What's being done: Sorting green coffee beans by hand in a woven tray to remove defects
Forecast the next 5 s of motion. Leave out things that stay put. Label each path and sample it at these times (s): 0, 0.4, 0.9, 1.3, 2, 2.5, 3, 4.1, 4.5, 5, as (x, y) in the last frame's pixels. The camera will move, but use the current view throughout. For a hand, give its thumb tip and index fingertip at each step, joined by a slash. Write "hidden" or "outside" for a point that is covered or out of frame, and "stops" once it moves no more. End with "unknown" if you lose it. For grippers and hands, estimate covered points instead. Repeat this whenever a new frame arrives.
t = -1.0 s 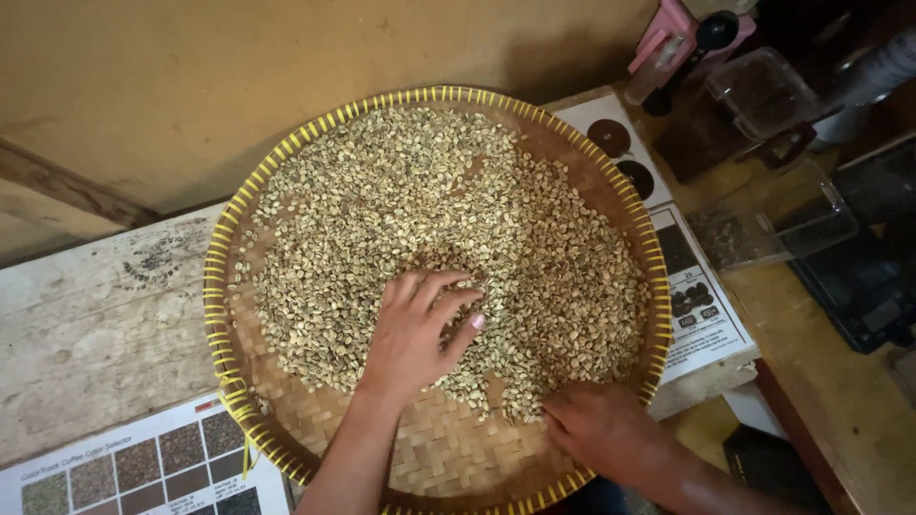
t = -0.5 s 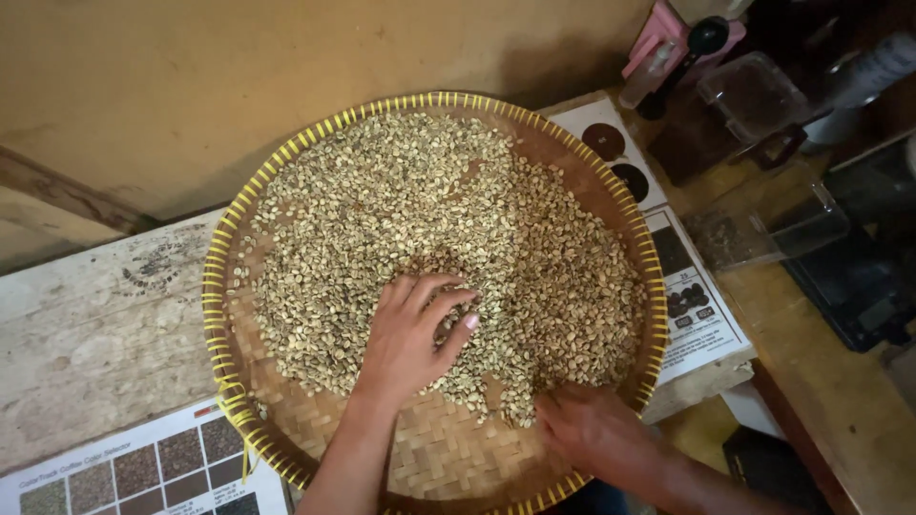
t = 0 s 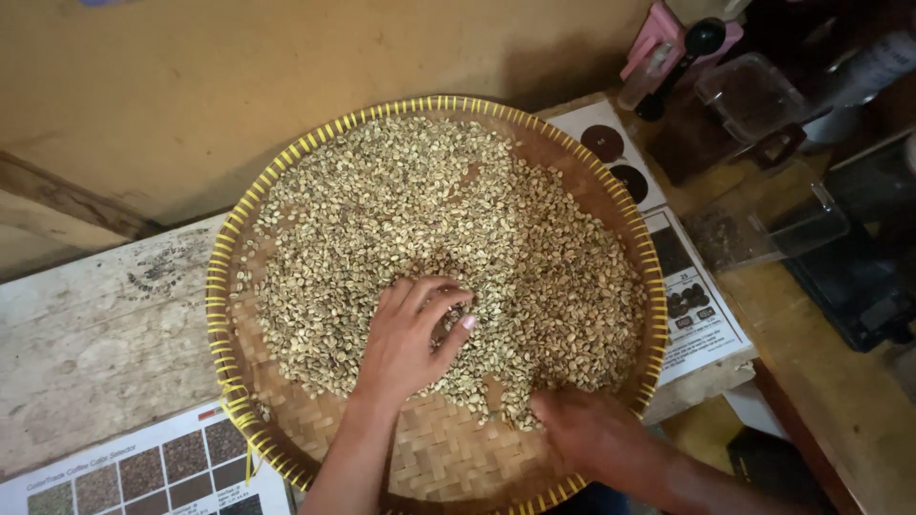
left hand: (474, 323)/(469, 293) (456, 314)/(450, 284) (442, 311)/(435, 280) (420, 294)/(413, 273) (386, 283)/(384, 267) (370, 276)/(368, 256) (373, 273)/(370, 256) stops
right hand: (558, 449)/(547, 421) (612, 362)/(600, 355) (790, 188)/(760, 188) (559, 378)/(549, 293) (521, 344)/(483, 292) (483, 306)/(454, 276) (468, 267)/(465, 218) (560, 267)/(563, 202) (480, 352)/(483, 275) (592, 393)/(599, 406)

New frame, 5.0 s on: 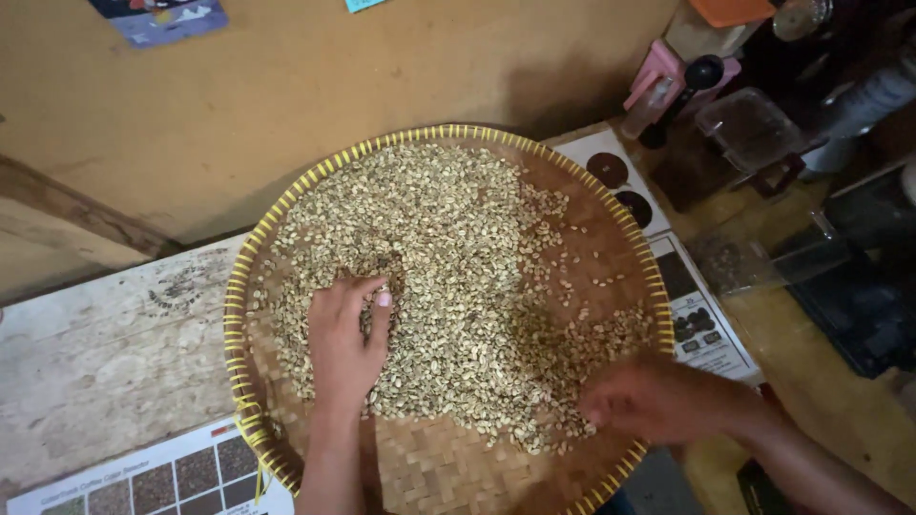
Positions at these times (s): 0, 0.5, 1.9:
right hand: (598, 416)/(605, 429) (556, 430)/(551, 436) (494, 350)/(476, 302)

